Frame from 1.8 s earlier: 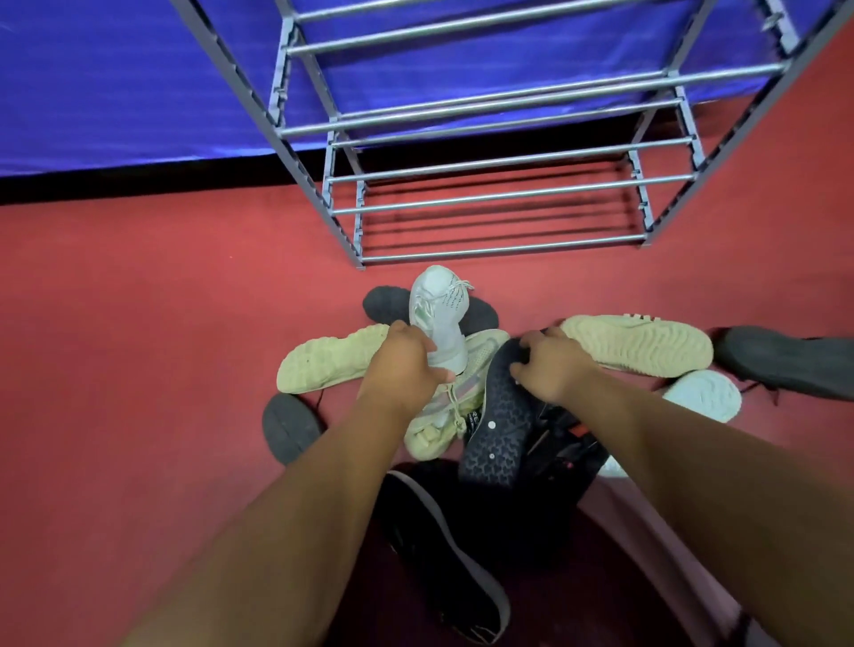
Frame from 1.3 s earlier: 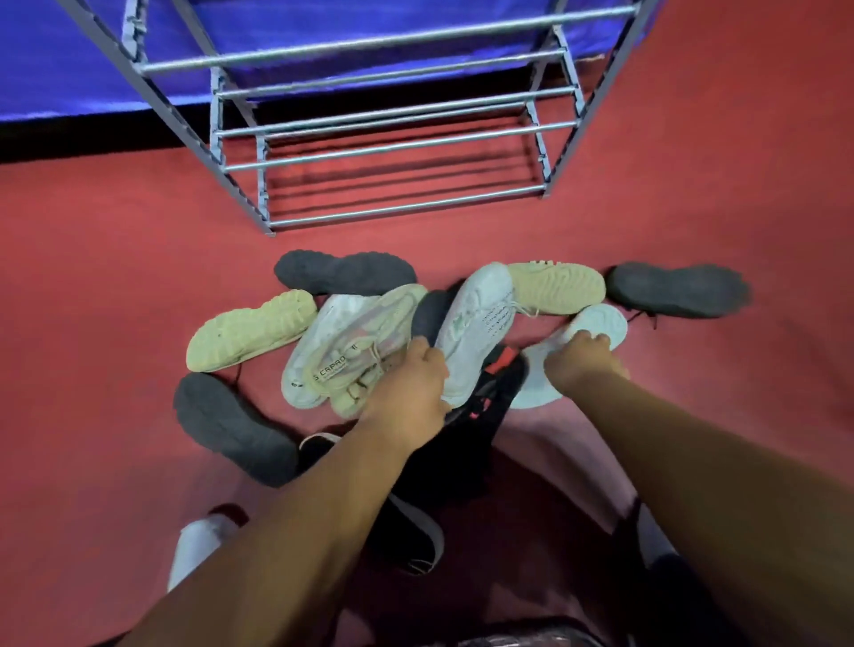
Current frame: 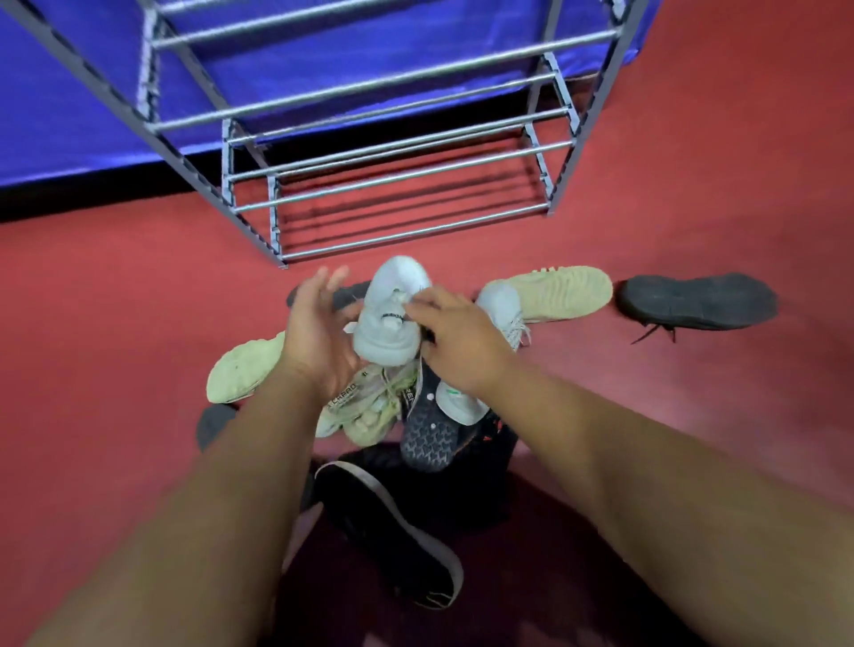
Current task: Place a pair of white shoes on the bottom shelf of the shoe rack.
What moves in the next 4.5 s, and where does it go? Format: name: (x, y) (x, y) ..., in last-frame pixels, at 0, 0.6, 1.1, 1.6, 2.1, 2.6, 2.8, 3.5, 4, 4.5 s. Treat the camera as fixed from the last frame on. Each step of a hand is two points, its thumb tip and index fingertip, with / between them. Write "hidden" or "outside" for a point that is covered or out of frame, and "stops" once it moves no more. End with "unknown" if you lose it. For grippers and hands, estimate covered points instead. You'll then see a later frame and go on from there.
white sneaker with green heel tag: (496, 327) (483, 342) (445, 323) (417, 309) (388, 326) (426, 300) (430, 295) (413, 317) (414, 310) (393, 229)
white sneaker with black heel lettering: (392, 311) (387, 349) stops
white sneaker with black heel lettering: (319, 368) (319, 368) (319, 368) (319, 368) (304, 370) (262, 343) (195, 289) (314, 337) (320, 317) (290, 213)
left hand: (347, 283)/(363, 279) (357, 381)/(371, 359) (338, 376)/(326, 366) (345, 404)/(311, 392) (321, 397)/(312, 402) (277, 345)/(280, 346) (212, 312)/(213, 313) (318, 381)/(324, 370) (368, 368)/(326, 345) (326, 253)/(290, 239)
right hand: (429, 344)/(406, 311) (449, 369)/(501, 350) (453, 389)/(487, 318) (431, 369)/(455, 316) (406, 381)/(428, 330) (435, 360)/(463, 312) (434, 352)/(467, 306) (426, 375)/(457, 325) (428, 366)/(455, 330) (405, 260)/(428, 251)

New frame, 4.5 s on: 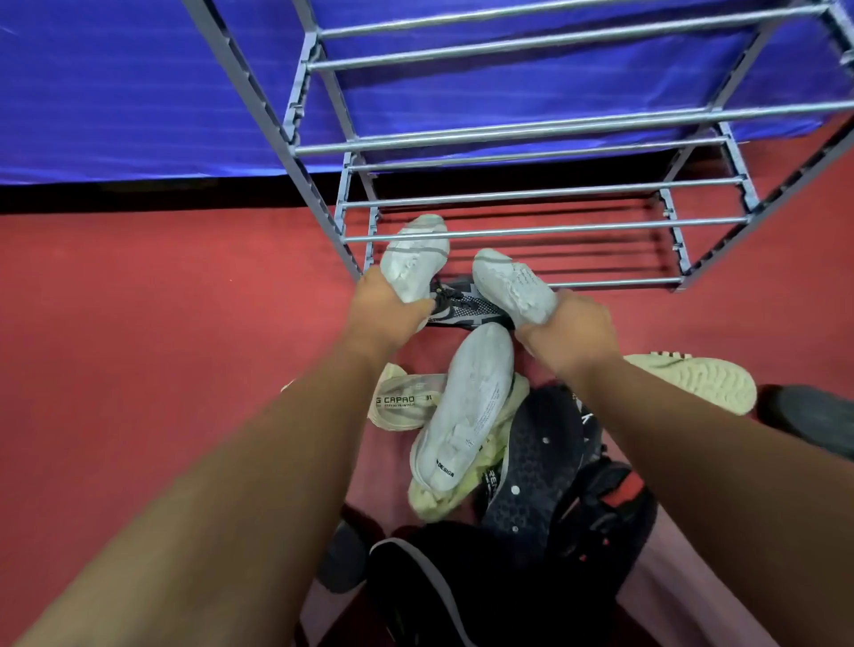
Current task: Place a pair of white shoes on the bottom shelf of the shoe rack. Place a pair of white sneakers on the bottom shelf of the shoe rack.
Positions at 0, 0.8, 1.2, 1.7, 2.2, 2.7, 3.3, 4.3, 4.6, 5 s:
white sneaker with green heel tag: (514, 288) (513, 320) (498, 310) (459, 240) (442, 236) (443, 240) (454, 246) stops
white sneaker with black heel lettering: (466, 407) (466, 407) (466, 407) (466, 407) (466, 407) (466, 407) (466, 407) (473, 413) (482, 415) (483, 392)
white sneaker with black heel lettering: (414, 259) (418, 315) (398, 286) (382, 235) (395, 243) stops
left hand: (430, 302)/(391, 278) (424, 334)/(390, 325) (400, 322)/(368, 308) (397, 266)/(360, 261) (401, 293)/(368, 264) (389, 293)/(366, 266) (391, 312)/(368, 280) (466, 497)/(437, 482) (484, 478)/(468, 468) (435, 474)/(439, 473)
right hand: (521, 326)/(545, 317) (535, 354)/(538, 345) (513, 346)/(526, 326) (457, 270)/(480, 270) (445, 287)/(446, 269) (438, 279)/(451, 285) (480, 304)/(473, 288) (531, 513)/(535, 521) (519, 473)/(524, 480) (477, 434)/(530, 409)

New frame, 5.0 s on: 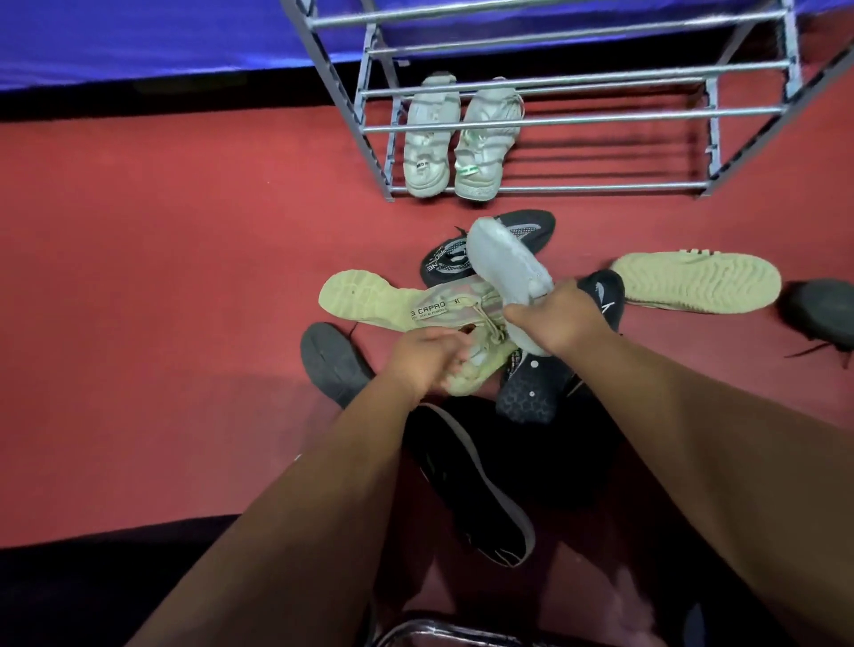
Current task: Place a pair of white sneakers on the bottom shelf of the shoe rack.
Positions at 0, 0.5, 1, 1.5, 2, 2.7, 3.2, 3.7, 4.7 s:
white sneaker with black heel lettering: (510, 277) (499, 268) (502, 272) (561, 258) (600, 273) (706, 279) (625, 241) (581, 253) (523, 266)
beige and pink CAPRO sneaker: (368, 299) (366, 295) (381, 265) (376, 276) stops
beige and pink CAPRO sneaker: (456, 304) (456, 304) (456, 304) (456, 304) (456, 304) (496, 292) (507, 279) (498, 247) (507, 207)
black shoe with honeycomb sole: (542, 374) (542, 374) (542, 374) (542, 374) (542, 374) (542, 374) (542, 374) (542, 374) (554, 334)
left hand: (464, 344)/(467, 344) (408, 299)/(419, 305) (377, 315)/(381, 298) (493, 380)/(454, 338) (559, 278)/(566, 277) (493, 294)/(479, 271) (476, 261)/(467, 268) (480, 291)/(442, 279) (581, 403)/(547, 378)
right hand: (503, 309)/(553, 294) (495, 312)/(542, 290) (498, 309)/(545, 287) (557, 298)/(602, 283) (616, 310)/(642, 297) (672, 321)/(718, 325) (614, 294)/(651, 279) (578, 300)/(618, 280) (565, 305)/(566, 310)

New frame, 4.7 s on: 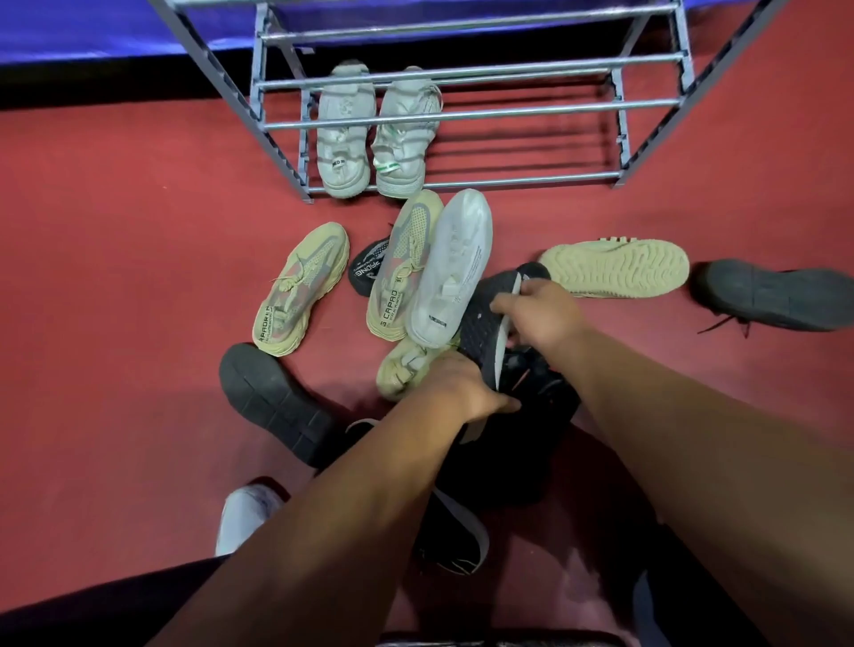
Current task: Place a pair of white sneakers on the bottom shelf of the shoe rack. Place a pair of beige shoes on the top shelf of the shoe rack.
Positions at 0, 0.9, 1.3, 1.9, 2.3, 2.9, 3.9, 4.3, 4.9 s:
white sneaker with black heel lettering: (450, 268) (450, 268) (453, 267) (452, 263) (463, 244) (541, 150) (521, 124) stops
white sneaker with green heel tag: hidden (470, 270) (389, 242) (382, 236) (388, 227) (460, 115) (466, 111) (457, 98) (457, 98)
beige and pink CAPRO sneaker: (404, 264) (404, 264) (404, 264) (404, 264) (404, 264) (404, 264) (404, 264) (408, 168) (329, 232)
left hand: (519, 403)/(485, 380) (456, 295)/(444, 278) (373, 291)/(377, 272) (418, 323)/(339, 273) (412, 300)/(376, 279) (478, 179)/(417, 150) (454, 192)/(445, 160) (410, 295)/(378, 267) (309, 345)/(266, 316)
right hand: (495, 305)/(496, 310) (480, 292)/(482, 286) (467, 278)/(479, 269) (415, 303)/(452, 298) (448, 278)/(484, 259) (536, 182)/(559, 171) (504, 186)/(547, 143) (489, 257)/(496, 250) (367, 308)/(421, 279)

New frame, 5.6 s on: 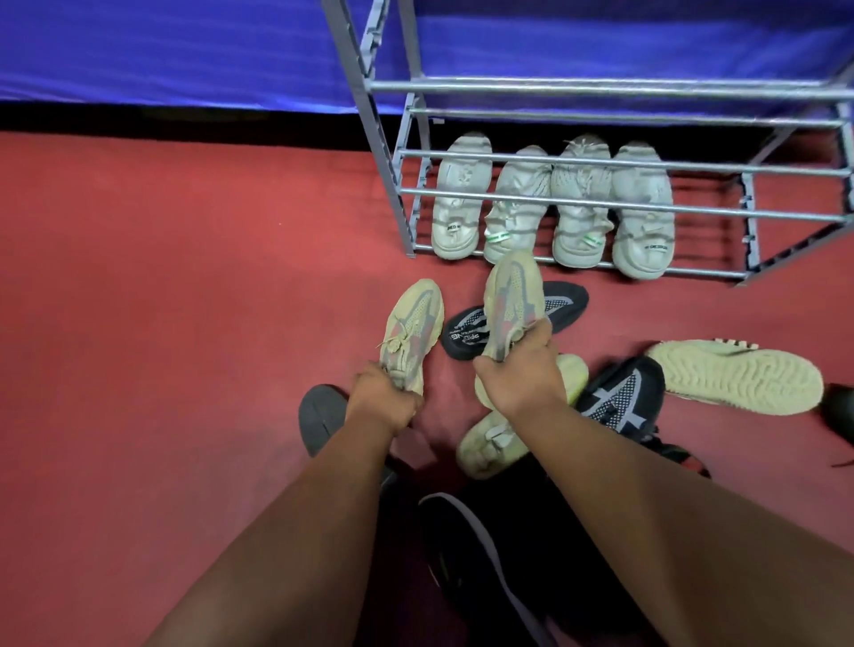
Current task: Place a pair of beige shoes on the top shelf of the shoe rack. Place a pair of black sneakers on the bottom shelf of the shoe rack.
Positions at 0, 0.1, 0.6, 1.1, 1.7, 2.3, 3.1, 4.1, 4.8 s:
beige and pink CAPRO sneaker: (411, 334) (412, 338) (450, 237) (455, 130) (445, 106) (448, 123) stops
beige and pink CAPRO sneaker: (511, 310) (521, 312) (600, 271) (562, 130) (544, 101) (535, 126) (538, 133) stops
black sneaker with gray mesh pattern: (494, 324) (494, 324) (494, 324) (494, 324) (494, 324) (494, 324) (494, 324) (514, 315) (514, 325)
black sneaker with gray mesh pattern: (619, 403) (619, 403) (619, 403) (619, 403) (619, 403) (619, 403) (609, 430) (606, 347) (604, 338)
left hand: (416, 400)/(389, 383) (425, 401)/(397, 388) (466, 330)/(423, 306) (482, 187)/(432, 193) (462, 164)/(421, 163) (453, 202)/(422, 159) (518, 402)/(517, 408) (538, 332)/(517, 312) (497, 388)/(474, 353)
right hand: (482, 360)/(535, 329) (494, 361)/(546, 327) (561, 352)/(609, 305) (535, 194)/(581, 173) (522, 148)/(554, 181) (510, 198)/(553, 141) (638, 409)/(638, 393) (575, 354)/(627, 360) (537, 386)/(621, 346)

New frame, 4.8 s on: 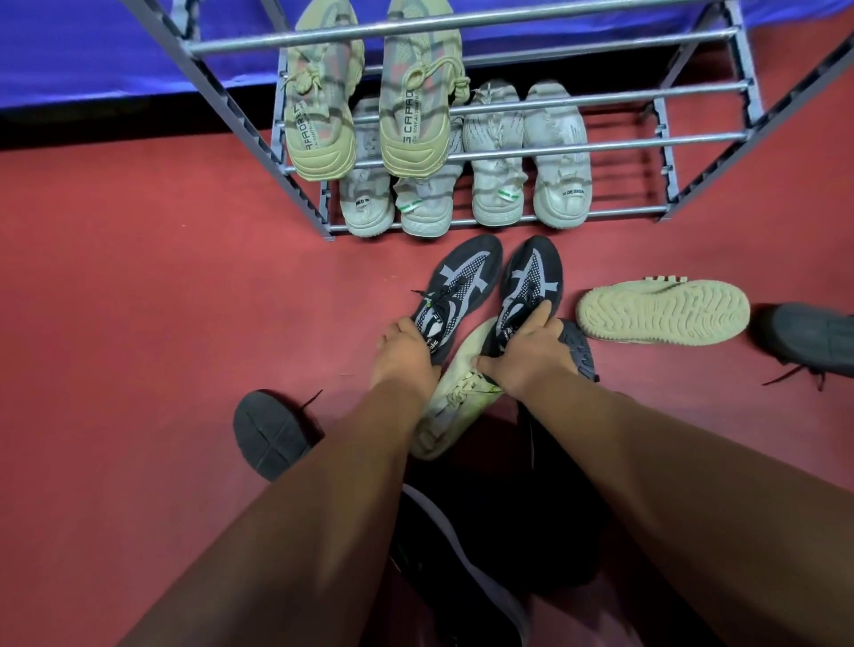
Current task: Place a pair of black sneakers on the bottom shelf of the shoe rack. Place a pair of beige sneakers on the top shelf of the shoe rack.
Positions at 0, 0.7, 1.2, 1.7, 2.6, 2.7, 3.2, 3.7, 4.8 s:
black sneaker with gray mesh pattern: (456, 293) (509, 246) (545, 168) (567, 99) (498, 48) (499, 51) (502, 71) (502, 85) (502, 85)
black sneaker with gray mesh pattern: (526, 296) (576, 298) (679, 183) (701, 166) (632, 37) (616, 35) (596, 56) (600, 78) (600, 78)
yellowish beige lace-up sneaker: (456, 394) (456, 394) (456, 394) (456, 394) (456, 394) (456, 394) (456, 394) (456, 394) (476, 331)
beige sneaker with wavy sole: (662, 311) (662, 311) (662, 311) (662, 311) (662, 311) (662, 311) (662, 311) (662, 311) (566, 260)
left hand: (435, 364)/(406, 332) (504, 320)/(491, 328) (579, 177)/(532, 211) (596, 135)/(522, 156) (543, 103)/(458, 83) (543, 111)/(456, 85) (543, 145)/(469, 100) (508, 194)/(475, 149) (488, 353)/(455, 335)
right hand: (472, 356)/(552, 301) (576, 317)/(599, 328) (695, 220)/(740, 202) (743, 198)/(771, 197) (628, 107)/(668, 66) (610, 106)/(653, 61) (568, 136)/(639, 61) (622, 187)/(643, 154) (555, 297)/(581, 240)

